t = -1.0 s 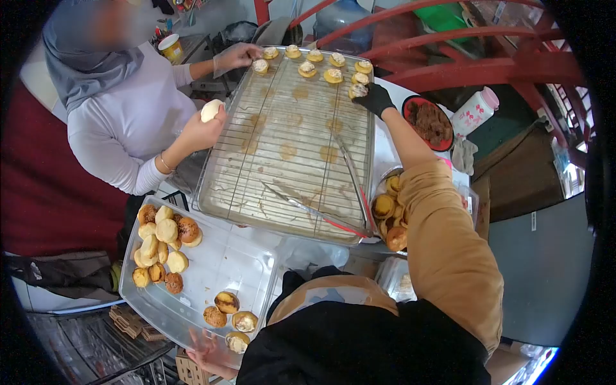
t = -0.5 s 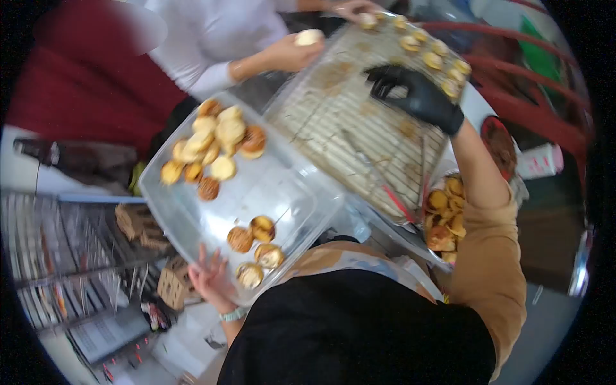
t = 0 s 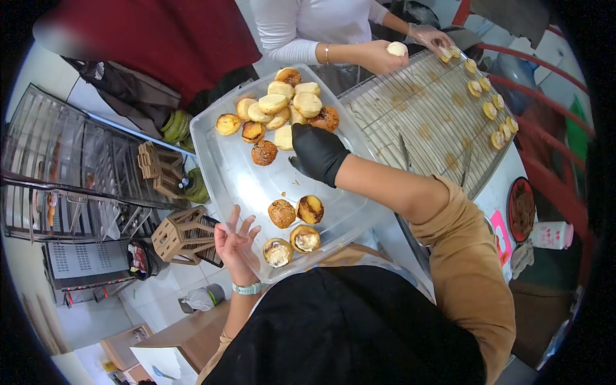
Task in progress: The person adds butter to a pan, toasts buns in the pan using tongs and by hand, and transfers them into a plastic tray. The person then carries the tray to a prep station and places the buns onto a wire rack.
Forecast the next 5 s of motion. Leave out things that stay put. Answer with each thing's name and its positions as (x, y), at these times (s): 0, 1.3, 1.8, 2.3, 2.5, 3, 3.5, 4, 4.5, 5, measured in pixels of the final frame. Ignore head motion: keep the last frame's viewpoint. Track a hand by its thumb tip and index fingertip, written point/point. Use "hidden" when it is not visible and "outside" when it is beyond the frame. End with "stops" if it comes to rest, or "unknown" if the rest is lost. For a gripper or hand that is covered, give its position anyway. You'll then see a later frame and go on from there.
clear plastic tray: (284, 173) (282, 179) (272, 171) (279, 171) (286, 177) (289, 190) (279, 187) (277, 189) (283, 189) (269, 189)
cream-topped bun half: (305, 239) (475, 162) (498, 118) (484, 120) stops
cream-topped bun half: (278, 252) (267, 254) (263, 251) (269, 254) (280, 254) (283, 265) (512, 83) (472, 96) stops
golden seeded bun top: (281, 213) (261, 179) (253, 180) (257, 182) (262, 182) (263, 191) (259, 200) (261, 196) (266, 196) (256, 195)
dark brown seeded bun top: (264, 152) (259, 154) (251, 158) (252, 160) (258, 161) (256, 169) (252, 177) (254, 174) (259, 175) (247, 176)
charred toasted bun half: (310, 209) (302, 178) (287, 176) (293, 178) (305, 176) (311, 183) (296, 193) (295, 187) (301, 183) (301, 159)
small toasted bun half: (253, 132) (252, 133) (244, 140) (244, 141) (245, 143) (243, 150) (240, 158) (243, 155) (248, 156) (237, 159)
left hand: (237, 232)/(231, 227) (225, 231)/(214, 213) (226, 231)/(222, 212) (221, 232)/(220, 224) (233, 235)/(230, 234) (242, 249)/(233, 246) (232, 258)/(220, 243) (236, 249)/(236, 236) (236, 245)/(236, 230) (231, 246)/(228, 231)
right hand: (292, 161)/(300, 145) (480, 187)/(480, 144) (496, 127)/(500, 114) (507, 107)/(507, 95) (484, 96)/(472, 79) (297, 264)/(279, 253) (503, 92)/(506, 80) (473, 108)/(472, 93) (445, 57)/(455, 52) (458, 72)/(465, 59)

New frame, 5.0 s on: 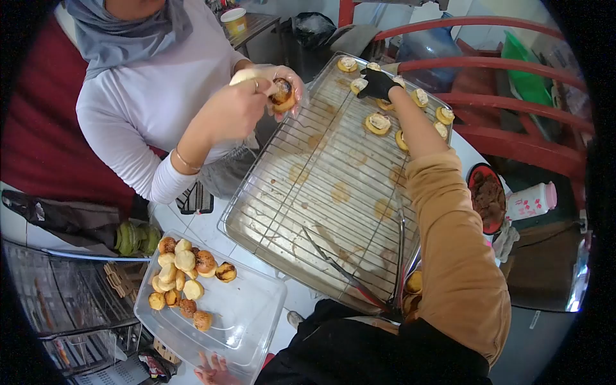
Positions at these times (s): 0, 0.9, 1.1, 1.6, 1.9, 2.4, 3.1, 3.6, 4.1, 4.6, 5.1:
clear plastic tray: (210, 311) (206, 300) (206, 300) (208, 303) (210, 307) (195, 322) (185, 379) outside outside outside outside
golden seeded bun top: (202, 321) (199, 312) (198, 312) (198, 313) (197, 318) (188, 332) outside outside outside outside outside
dark brown seeded bun top: (187, 308) (185, 299) (184, 299) (184, 301) (183, 306) (172, 321) (186, 379) outside outside outside outside
charred toasted bun half: (225, 272) (221, 264) (222, 263) (221, 265) (220, 266) (207, 291) (188, 368) (148, 372) outside outside hidden
small toasted bun half: (172, 297) (170, 290) (170, 288) (170, 291) (167, 296) (155, 313) (150, 363) (137, 382) outside outside outside
left hand: (201, 370)/(195, 356) (200, 364)/(199, 358) (198, 363)/(198, 357) (192, 365)/(199, 356) (198, 368)/(193, 361) (205, 376)/(197, 375) outside outside outside outside outside
right hand: (356, 93)/(360, 71) (364, 73)/(368, 54) (362, 72)/(365, 49) (358, 98)/(349, 70) (346, 85)/(342, 81) (286, 296)/(260, 283) outside/(178, 371) outside outside outside outside

